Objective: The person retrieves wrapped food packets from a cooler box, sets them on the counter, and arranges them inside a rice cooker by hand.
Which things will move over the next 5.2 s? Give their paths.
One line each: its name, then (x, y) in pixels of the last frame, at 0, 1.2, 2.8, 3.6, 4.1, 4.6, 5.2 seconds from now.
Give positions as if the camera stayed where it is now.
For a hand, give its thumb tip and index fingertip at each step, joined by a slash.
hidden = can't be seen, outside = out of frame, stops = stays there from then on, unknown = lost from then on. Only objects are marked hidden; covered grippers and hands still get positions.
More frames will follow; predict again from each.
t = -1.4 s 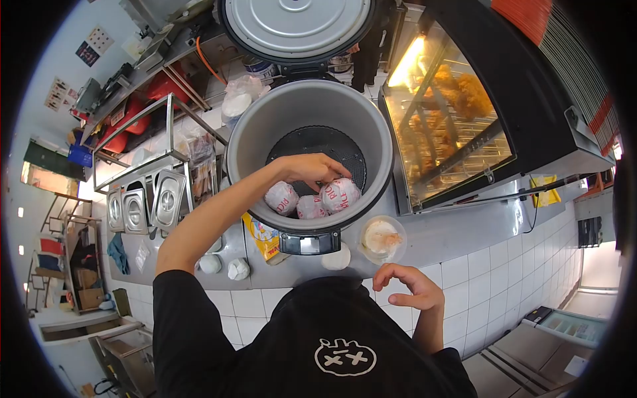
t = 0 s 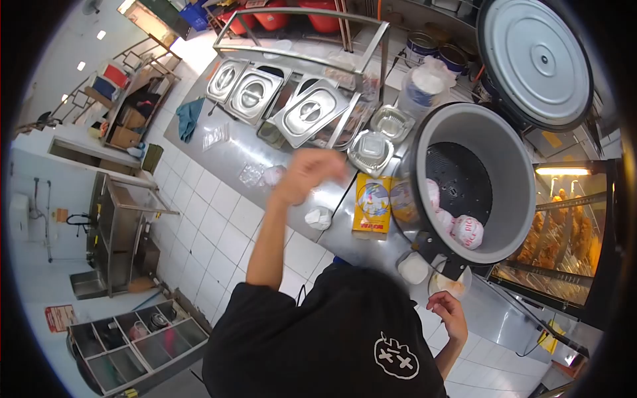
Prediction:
white packet with red print: (273, 176) (469, 229) hidden hidden hidden hidden hidden
left hand: (338, 166)/(343, 175) (444, 252)/(475, 221) outside outside unknown

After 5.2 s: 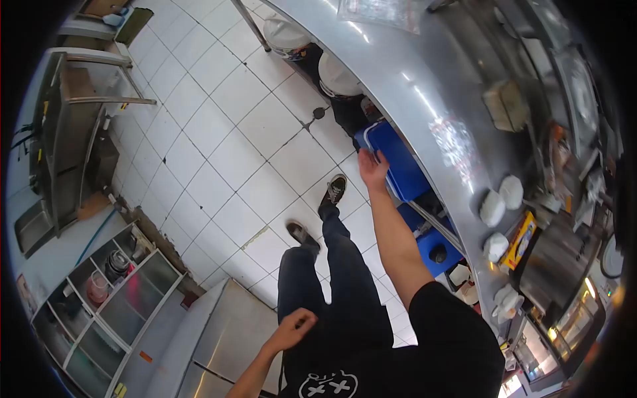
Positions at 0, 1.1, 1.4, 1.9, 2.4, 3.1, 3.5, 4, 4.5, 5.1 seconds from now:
blue cooler box lid: (397, 160) (450, 172) (441, 165) (433, 163) (425, 159) stops
bunch of white wrapped packets: hidden hidden hidden (400, 148) (405, 140) (398, 139) (396, 141) (396, 141) (395, 141) (385, 165)
left hand: (315, 322)/(313, 321) (433, 202)/(435, 208) (432, 189)/(430, 206) (424, 191)/(427, 199) (266, 107)/(276, 94) (259, 107)/(263, 82) (311, 133)/(315, 119) (329, 163)/(332, 157) (338, 165)/(341, 159) (384, 156)/(386, 153)
right hand: (379, 151)/(370, 148) (396, 146)/(399, 147) (392, 150)/(395, 146) (400, 147)/(400, 143) (407, 133)/(406, 129) (395, 131)/(396, 126) (393, 138)/(395, 133) (400, 131)/(390, 132) (401, 133)/(387, 132) (426, 151)/(410, 137)

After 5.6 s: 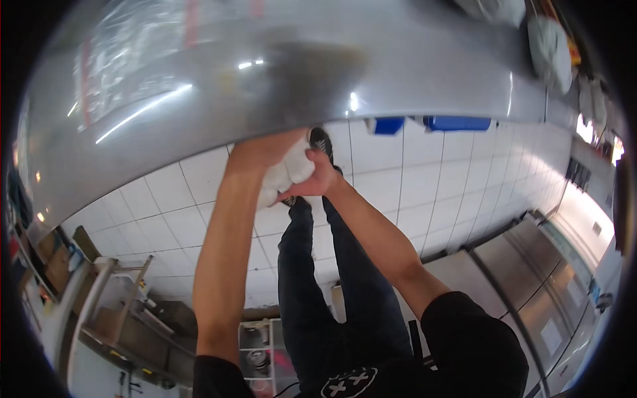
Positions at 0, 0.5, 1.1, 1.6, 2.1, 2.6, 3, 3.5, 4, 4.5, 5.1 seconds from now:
blue cooler box lid: (386, 125) (382, 104) (335, 91) (347, 121) stops
bunch of white wrapped packets: (287, 171) (334, 157) (328, 164) (353, 147) (349, 152) (345, 158) (341, 162) (344, 162) (515, 180) outside outside
left hand: (298, 105)/(299, 97) (277, 62)/(273, 42) (281, 81)/(273, 68) (239, 74)/(235, 69) (223, 110)/(227, 108) (265, 95)/(268, 85) (264, 100)/(258, 91) (243, 105)/(235, 92) (45, 257)/(66, 179) unknown
right hand: (310, 150)/(269, 149) (403, 175)/(357, 127) (404, 163)/(363, 127) (388, 148)/(342, 132) unknown

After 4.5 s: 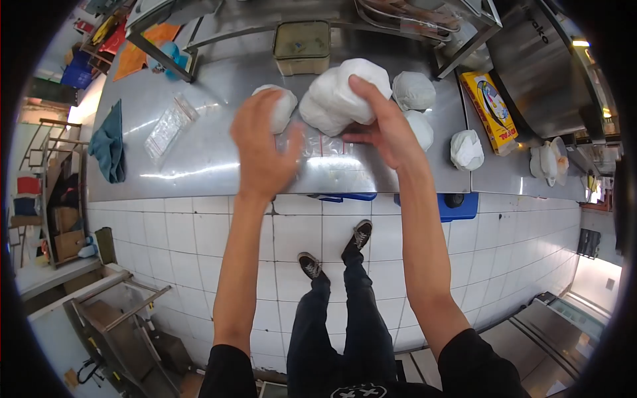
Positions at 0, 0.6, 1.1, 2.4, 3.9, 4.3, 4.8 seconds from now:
blue cooler box lid: (343, 197) (343, 197) (341, 182) (369, 147) (366, 161) stops
bunch of white wrapped packets: (343, 97) (361, 98) (331, 86) stops
white wrapped packet: (275, 106) (253, 125) stops
bunch of white wrapped packets: hidden hidden hidden hidden (329, 167) (328, 168) (314, 167)
left hand: (306, 129)/(283, 90) (321, 137)/(310, 116) (304, 171)/(295, 174) (351, 214)/(362, 214) (351, 217)/(358, 216) stops
right hand: (358, 82)/(347, 87) (357, 101)/(384, 100) (337, 256)/(336, 255) (337, 182)/(342, 173) (323, 171)/(326, 171) (322, 171)/(326, 168) (302, 164)/(303, 163)

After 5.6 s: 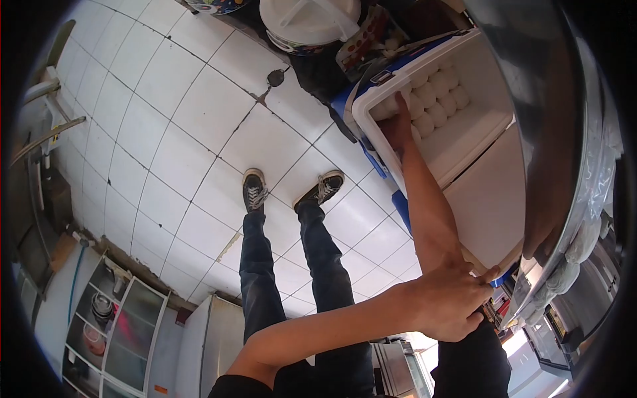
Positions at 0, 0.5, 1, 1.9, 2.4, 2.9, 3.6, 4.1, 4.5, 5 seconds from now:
blue cooler box lid: (485, 204) (487, 213) (494, 266) (505, 292) (506, 296) (479, 270) (486, 204) (490, 195) stops
bunch of white wrapped packets: (386, 106) (387, 107) (439, 132) (590, 277) (591, 296) (569, 262) stops
left hand: (475, 315)/(471, 299) (477, 315)/(471, 302) (486, 318)/(487, 308) (488, 309)/(489, 304) (490, 312)/(493, 304) (487, 307)/(490, 298) (489, 297)/(491, 280) (486, 294)/(491, 277) (482, 301)/(493, 280) (479, 303)/(492, 276)
right hand: (396, 96)/(373, 96) (402, 98)/(375, 98) (447, 143)/(421, 116) unknown

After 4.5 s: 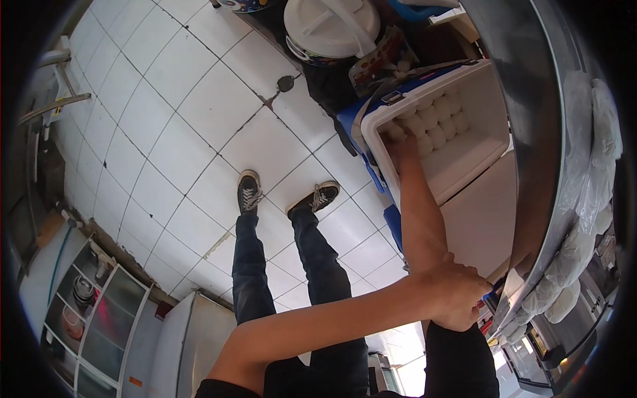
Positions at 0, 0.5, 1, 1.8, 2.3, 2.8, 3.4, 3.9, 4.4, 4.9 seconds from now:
blue cooler box lid: (481, 219) (479, 216) (485, 212) (476, 225) (471, 237) (473, 239) (474, 239) (474, 273) (493, 307) (490, 305)
bunch of white wrapped packets: hidden hidden hidden (403, 124) (415, 148) (416, 143) (416, 133) (443, 220) (450, 386) (571, 279)
left hand: (470, 309)/(480, 292) (467, 311)/(479, 288) (468, 308)/(472, 293) (469, 313)/(483, 280) (470, 315)/(483, 280) (469, 310)/(484, 276) (471, 314)/(472, 294) (476, 312)/(475, 291) (486, 322)/(487, 290) (477, 326)/(488, 290)
right hand: (409, 124)/(406, 122) (401, 124)/(402, 120) (371, 124)/(380, 105) (383, 126)/(399, 118) (436, 143)/(427, 139) (434, 136)/(425, 134) (435, 129)/(424, 127) (428, 173)/(414, 161) (482, 391)/(489, 358) (582, 293)/(573, 271)

